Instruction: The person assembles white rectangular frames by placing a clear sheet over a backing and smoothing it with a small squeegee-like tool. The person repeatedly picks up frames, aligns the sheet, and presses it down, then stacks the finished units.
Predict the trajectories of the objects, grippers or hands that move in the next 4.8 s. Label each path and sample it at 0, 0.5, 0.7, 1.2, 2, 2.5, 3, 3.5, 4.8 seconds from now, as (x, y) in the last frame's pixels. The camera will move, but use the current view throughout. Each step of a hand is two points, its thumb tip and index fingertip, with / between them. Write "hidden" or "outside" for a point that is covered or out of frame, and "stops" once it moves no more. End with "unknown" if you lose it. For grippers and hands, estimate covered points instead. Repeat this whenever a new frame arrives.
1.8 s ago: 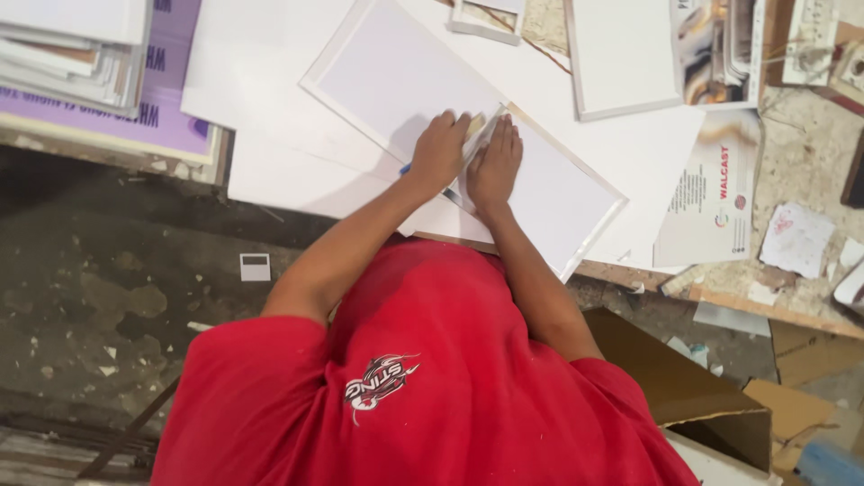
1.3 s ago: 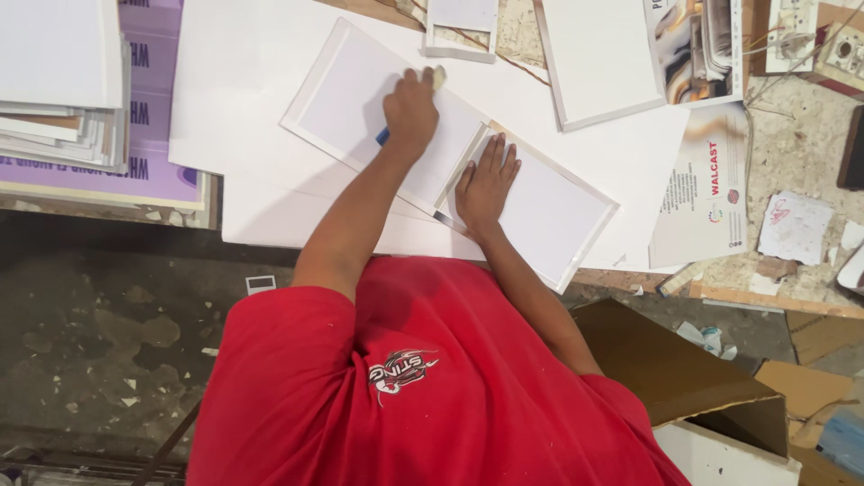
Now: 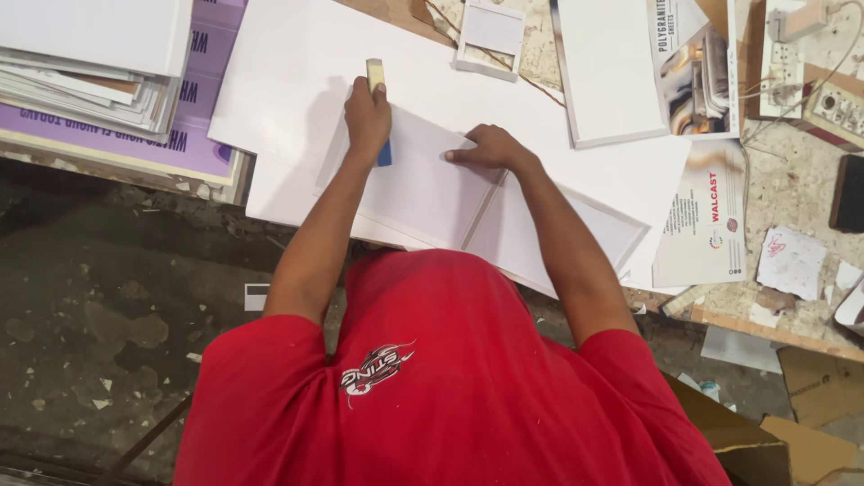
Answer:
white two-panel folder cover: (479, 198) (518, 101) (541, 108) (471, 194) (461, 182) (467, 179) (462, 180) (456, 186) (450, 182)
blue and cream smoothing tool: (379, 112) (394, 161) (435, 183) (431, 228) (364, 198) (322, 191) (396, 232) (431, 234) (324, 105)
left hand: (382, 85)/(379, 90) (398, 147)/(399, 139) (441, 176)/(436, 166) (436, 220)/(429, 207) (373, 193)/(360, 168) (328, 182)/(318, 155) (409, 228)/(403, 199) (436, 231)/(431, 209) (330, 95)/(323, 62)
right hand: (446, 159)/(466, 150) (681, 24)/(668, 41) (571, 148)/(566, 172) (499, 265)/(491, 276) (463, 204)/(469, 175) (463, 202)/(470, 174) (462, 199)/(468, 171) (464, 201)/(467, 176) (456, 175)/(469, 146)

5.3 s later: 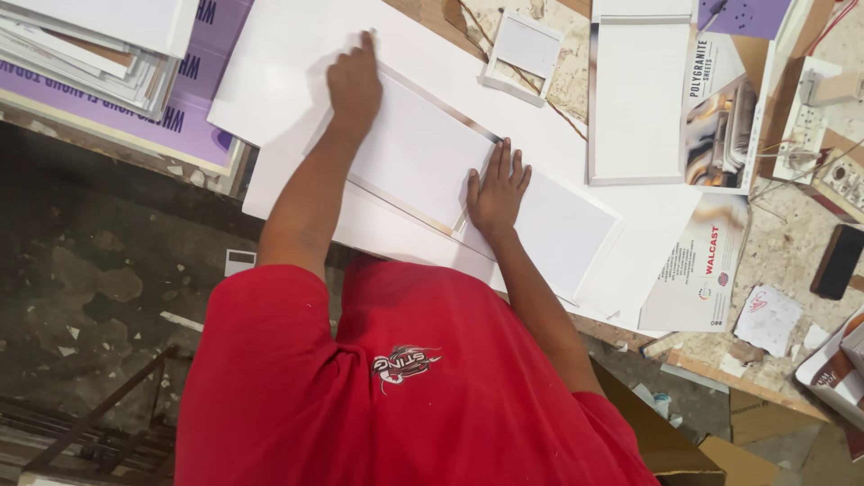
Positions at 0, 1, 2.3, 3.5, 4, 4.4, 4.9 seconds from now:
white two-panel folder cover: (470, 184) (479, 185) (482, 172) (492, 171) (472, 174) (472, 166) (485, 161)
blue and cream smoothing tool: (359, 70) (350, 46) (353, 53) (322, 123) (422, 212) (435, 220) (473, 225)
left hand: (367, 67)/(364, 33) (367, 63)/(389, 61) (368, 63)/(395, 60) (342, 123)/(350, 98) (443, 215)/(453, 193) (452, 217)/(461, 197) (483, 217)/(487, 196)
right hand: (475, 171)/(503, 145) (431, 152)/(446, 120) (408, 143)/(428, 108) (428, 162)/(448, 121) (435, 164)/(440, 132) (516, 187)/(522, 168) (561, 259)/(569, 234)

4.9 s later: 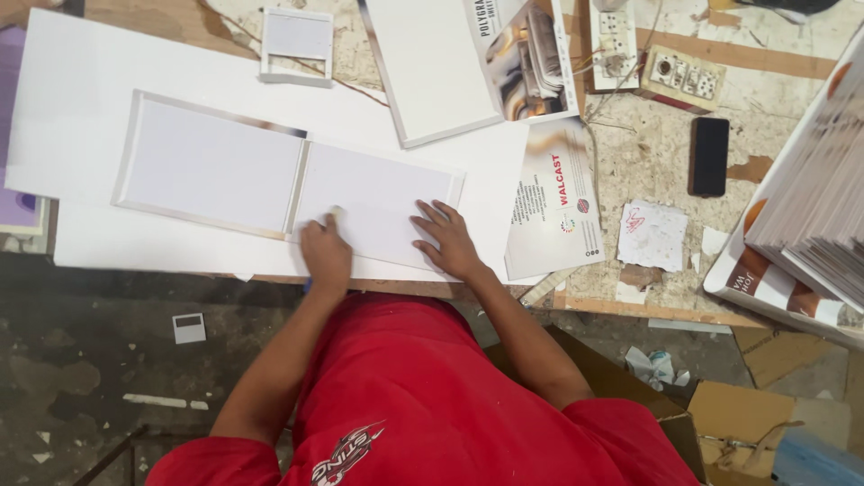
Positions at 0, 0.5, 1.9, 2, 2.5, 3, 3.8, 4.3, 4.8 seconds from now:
white two-panel folder cover: (294, 185) (293, 188) (313, 212) (310, 207) (329, 209) (329, 220) (321, 214) (322, 222) (356, 216)
blue and cream smoothing tool: (324, 247) (407, 267) (437, 212) (439, 206) (459, 265) (447, 257) (460, 217) (449, 277) (339, 254)
left hand: (331, 235)/(326, 214) (423, 268)/(426, 253) (456, 213)/(470, 193) (457, 213)/(473, 196) (475, 283)/(491, 271) (459, 264)/(479, 260) (477, 232)/(489, 224) (472, 308)/(474, 291) (339, 252)/(345, 229)
right hand: (414, 245)/(412, 219) (437, 230)/(429, 210) (444, 304)/(466, 246) (447, 293)/(466, 248) (471, 282)/(516, 266) (461, 297)/(470, 282) (461, 290)/(481, 289) (456, 300)/(486, 256) (473, 295)/(502, 259)

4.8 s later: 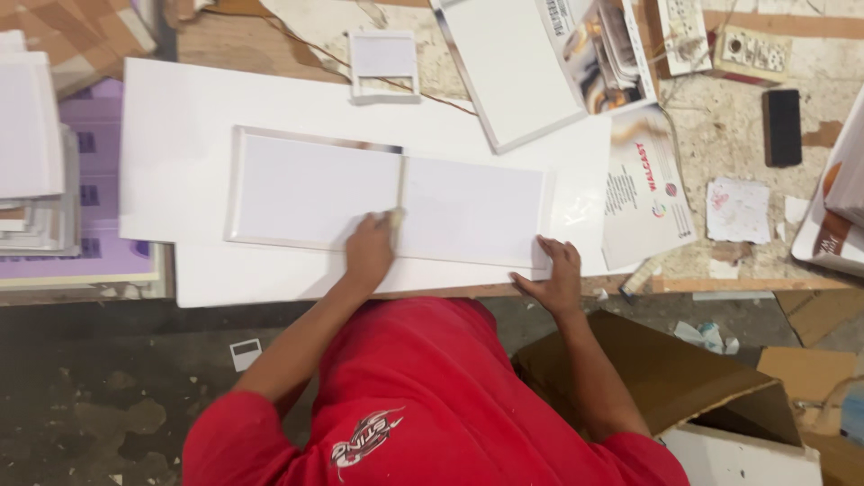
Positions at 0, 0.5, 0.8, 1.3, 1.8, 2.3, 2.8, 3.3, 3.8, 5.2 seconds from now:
white two-panel folder cover: (396, 200) (411, 194) (406, 197) (404, 200) (407, 199) (402, 184) (397, 177) (429, 177) (426, 181) (432, 176)
blue and cream smoothing tool: (382, 236) (234, 250) (231, 253) (233, 251) (275, 244) (396, 260) (260, 214) (260, 206) (246, 147) (241, 130)
left hand: (382, 234)/(386, 212) (237, 237)/(221, 219) (237, 237)/(221, 219) (239, 234)/(229, 217) (278, 240)/(268, 215) (412, 256)/(415, 239) (260, 189)/(247, 186) (256, 180)/(252, 188) (266, 145)/(273, 134) (260, 122)/(267, 106)
right hand: (515, 274)/(543, 237) (523, 268)/(549, 234) (521, 267)/(546, 234) (522, 267)/(548, 236) (522, 266)/(548, 236) (517, 256)/(538, 227) (524, 200)/(557, 190) (505, 170)/(541, 155) (349, 241)/(347, 172) (357, 261)/(342, 183)

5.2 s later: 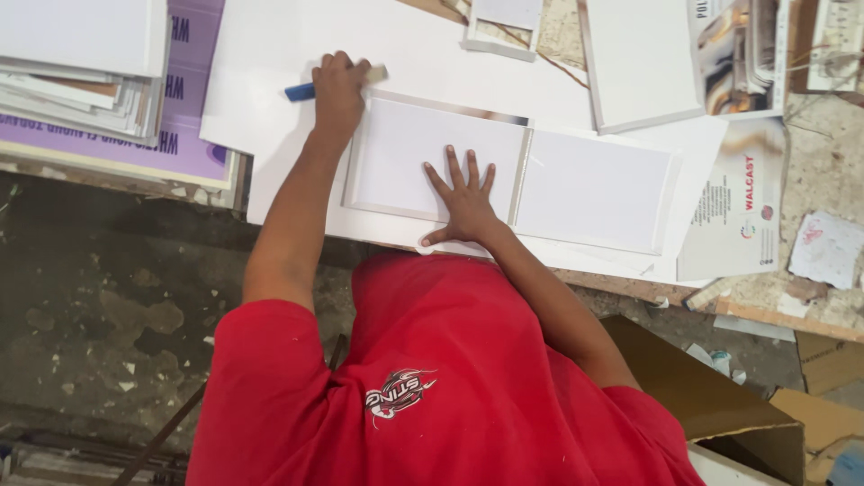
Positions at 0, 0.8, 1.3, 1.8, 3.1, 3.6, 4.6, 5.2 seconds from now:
white two-panel folder cover: (516, 175) (495, 176) (494, 187) (499, 189) (500, 181) (500, 185) (487, 179) (424, 166)
blue and cream smoothing tool: (336, 84) (478, 150) (501, 175) (506, 167) (506, 168) (508, 158) (392, 135) (459, 133)
left hand: (357, 79)/(369, 63) (488, 146)/(484, 129) (518, 156)/(518, 146) (524, 155)/(523, 140) (524, 152)/(524, 139) (518, 141)/(512, 130) (398, 124)/(384, 108) (464, 135)/(460, 114)
right hand: (423, 249)/(427, 164) (461, 241)/(499, 181) (459, 245)/(511, 188) (459, 238)/(511, 184) (460, 235)/(515, 183) (464, 242)/(516, 184) (432, 241)/(467, 186) (583, 233)/(628, 207)

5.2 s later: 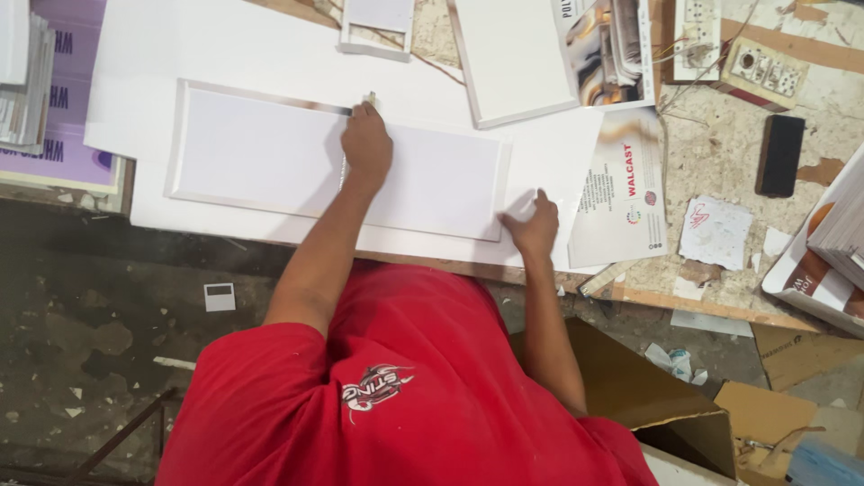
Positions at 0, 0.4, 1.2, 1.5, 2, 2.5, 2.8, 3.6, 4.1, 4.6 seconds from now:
white two-panel folder cover: (342, 163) (341, 151) (353, 150) (355, 145) (365, 160) (354, 170) (370, 155) (418, 133) (403, 127) (502, 81)
blue and cream smoothing tool: (367, 126) (478, 151) (491, 176) (488, 196) (461, 203) (359, 209) (310, 191) (155, 132) (187, 110) (222, 114)
left hand: (372, 127)/(365, 107) (478, 158)/(482, 135) (493, 189)/(512, 182) (494, 228)/(509, 211) (459, 226)/(473, 229) (359, 235)/(376, 237) (314, 221)/(334, 222) (194, 133)/(200, 125) (195, 80)/(203, 82) (270, 46)/(290, 54)
right hand: (496, 214)/(537, 185) (472, 235)/(500, 191) (481, 230)/(536, 189) (493, 239)/(502, 181) (514, 255)/(511, 189) (489, 223)/(507, 190) (484, 192)/(525, 158) (506, 178)/(556, 155) (536, 153)/(555, 160) (675, 292)/(689, 249)

